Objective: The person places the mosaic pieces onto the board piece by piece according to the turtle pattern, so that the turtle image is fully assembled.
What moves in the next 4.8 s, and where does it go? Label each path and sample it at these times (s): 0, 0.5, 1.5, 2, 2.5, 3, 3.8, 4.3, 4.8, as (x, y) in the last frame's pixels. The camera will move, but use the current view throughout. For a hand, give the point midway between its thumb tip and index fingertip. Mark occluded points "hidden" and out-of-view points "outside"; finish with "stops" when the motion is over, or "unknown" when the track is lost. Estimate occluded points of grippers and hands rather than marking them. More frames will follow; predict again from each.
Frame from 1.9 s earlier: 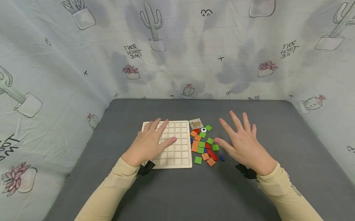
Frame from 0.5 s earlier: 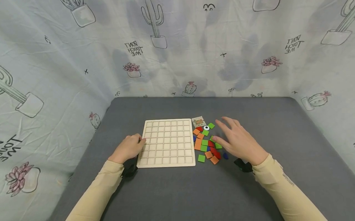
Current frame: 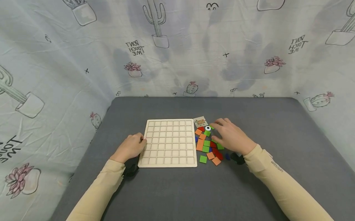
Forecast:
white eye tile: (208, 128) (209, 128) (211, 129) (213, 127) (198, 124) (179, 125) (156, 127) (152, 127) (152, 126)
right hand: (210, 132) (208, 130) (208, 132) (209, 131) (194, 128) (174, 129) (151, 128) (147, 128) (148, 129)

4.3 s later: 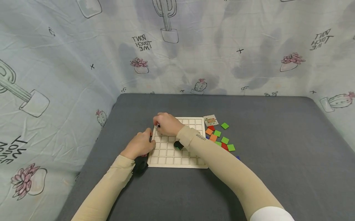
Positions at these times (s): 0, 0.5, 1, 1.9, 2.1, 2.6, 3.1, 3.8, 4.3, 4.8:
right hand: (153, 127) (154, 128) (155, 128) (167, 126) (176, 125) (200, 123) (213, 126) (221, 145) stops

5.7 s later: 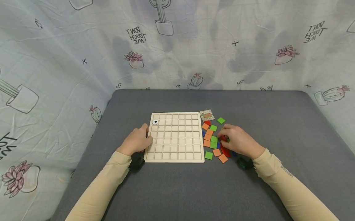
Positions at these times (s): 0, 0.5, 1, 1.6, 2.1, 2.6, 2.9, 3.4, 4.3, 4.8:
red quarter-circle tile: (223, 138) (215, 131) (192, 125) (171, 117) (162, 119) (161, 121) stops
right hand: (218, 142) (209, 136) (188, 129) (166, 120) (159, 122) (157, 123) (158, 124) (158, 125) (185, 117) (206, 115)

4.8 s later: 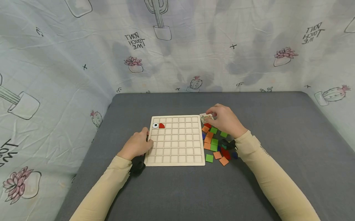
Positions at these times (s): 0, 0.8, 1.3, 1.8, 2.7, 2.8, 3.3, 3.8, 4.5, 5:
green square tile: (221, 122) (220, 120) (220, 121) (220, 122) (212, 120) (210, 121) (190, 123) (172, 128) (157, 129) (155, 129)
right hand: (205, 117) (216, 120) (217, 122) (216, 123) (206, 122) (205, 123) (186, 125) (168, 130) (152, 131) (150, 132)

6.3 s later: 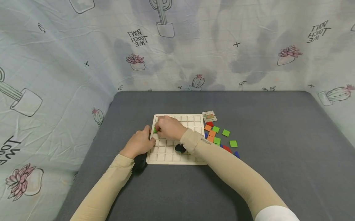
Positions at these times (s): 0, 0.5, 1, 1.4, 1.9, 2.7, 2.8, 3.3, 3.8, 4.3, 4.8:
right hand: (156, 133) (164, 131) (180, 132) (193, 131) (206, 131) (219, 128) (220, 129) (223, 133) (221, 135) (222, 135) (219, 133)

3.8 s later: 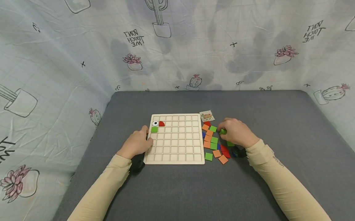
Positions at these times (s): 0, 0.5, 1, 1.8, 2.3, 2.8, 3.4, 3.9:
green square tile: (223, 131) (223, 131) (220, 130) (197, 127) (179, 125) (165, 126) (162, 128) (161, 128)
right hand: (218, 135) (218, 135) (215, 133) (192, 131) (174, 128) (160, 129) (156, 130) (156, 130)

